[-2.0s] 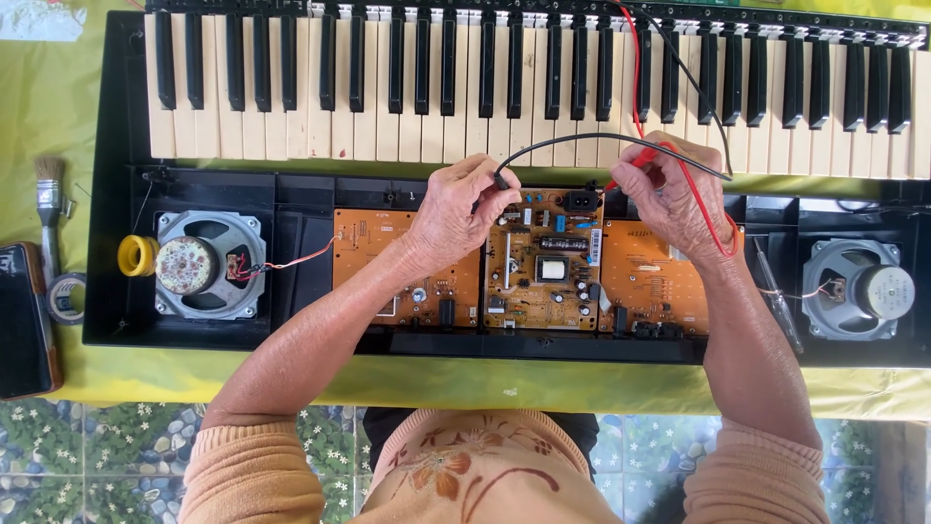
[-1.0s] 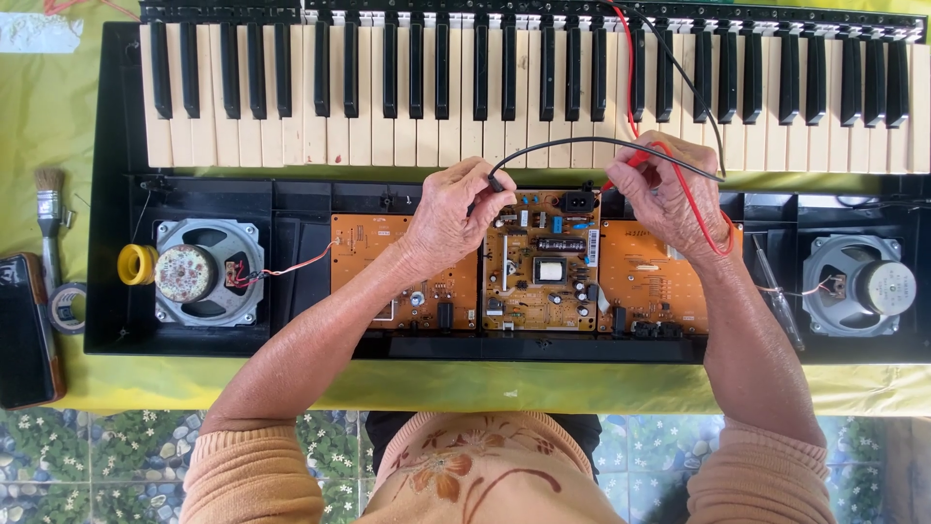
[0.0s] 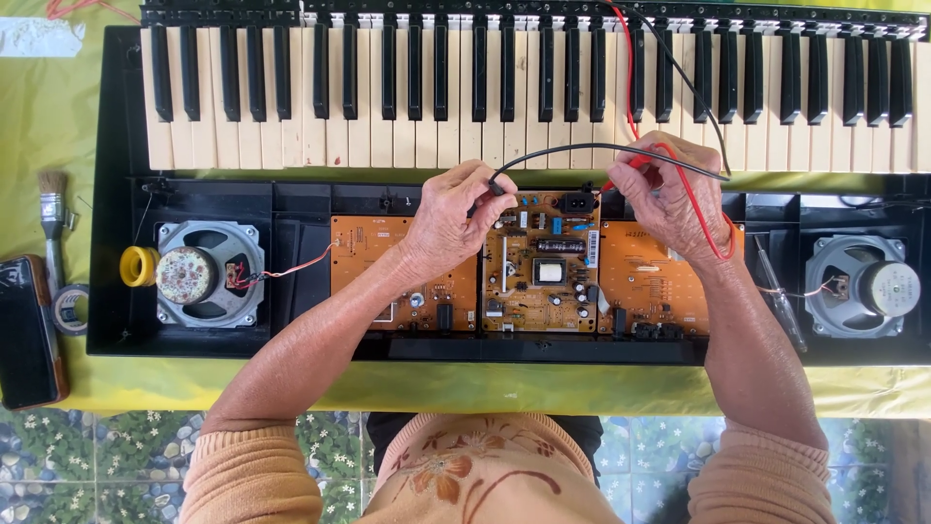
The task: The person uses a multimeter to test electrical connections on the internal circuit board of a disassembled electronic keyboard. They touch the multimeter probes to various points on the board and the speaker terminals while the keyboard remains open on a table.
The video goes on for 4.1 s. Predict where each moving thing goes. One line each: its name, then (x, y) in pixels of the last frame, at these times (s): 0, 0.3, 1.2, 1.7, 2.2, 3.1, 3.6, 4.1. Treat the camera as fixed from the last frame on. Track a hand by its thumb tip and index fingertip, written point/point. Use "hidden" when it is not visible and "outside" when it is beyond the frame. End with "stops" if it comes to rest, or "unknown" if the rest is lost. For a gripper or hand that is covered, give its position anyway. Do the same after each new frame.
red multimeter probe: (630, 166) (631, 167) (631, 166) (630, 166) (631, 168) (629, 166) (632, 165) (659, 162)
black multimeter probe: (493, 186) (492, 187) (494, 188) (494, 187) (494, 187) (494, 187) (494, 189) (433, 201)
left hand: (512, 193)/(514, 191) (513, 192)/(514, 191) (514, 197)/(515, 192) (513, 195)/(515, 193) (514, 194)/(516, 192) (515, 194)/(516, 192) (514, 195)/(516, 192) (464, 195)/(459, 185)
right hand: (612, 159)/(620, 165) (608, 159)/(616, 164) (608, 161)/(615, 162) (608, 159)/(615, 161) (606, 160)/(614, 162) (605, 159)/(615, 163) (608, 160)/(618, 163) (635, 154)/(633, 158)

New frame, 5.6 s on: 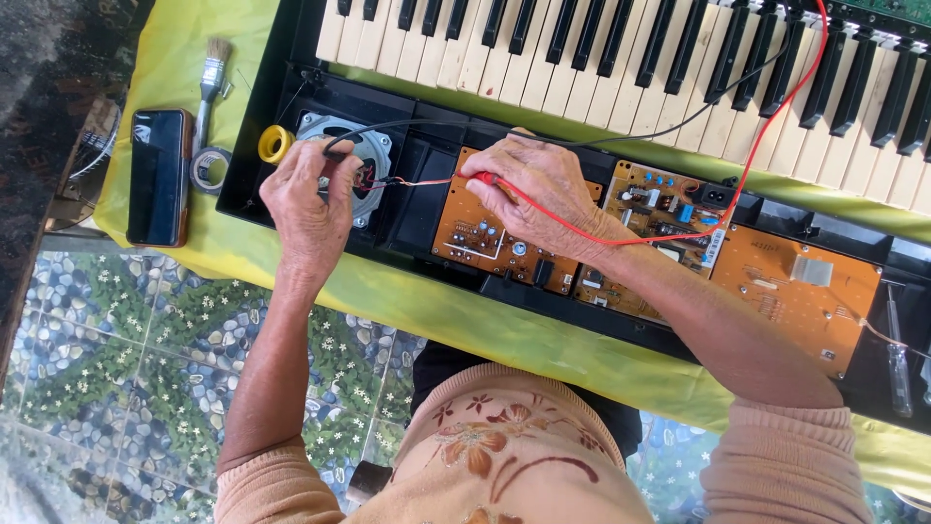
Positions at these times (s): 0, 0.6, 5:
red multimeter probe: (484, 179) (485, 178) outside
black multimeter probe: (332, 156) (337, 160) outside
left hand: (354, 151)/(351, 148) (360, 157)/(356, 153) (659, 123)/(659, 88)

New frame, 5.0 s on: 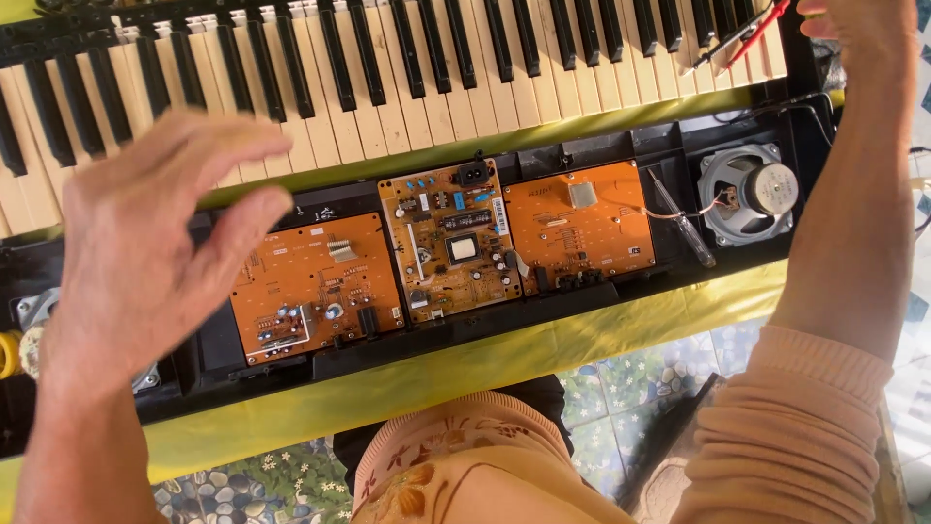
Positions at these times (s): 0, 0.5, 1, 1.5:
left hand: (280, 194)/(279, 149) (344, 374)/(322, 344) (309, 398)/(284, 368) (317, 398)/(312, 374)

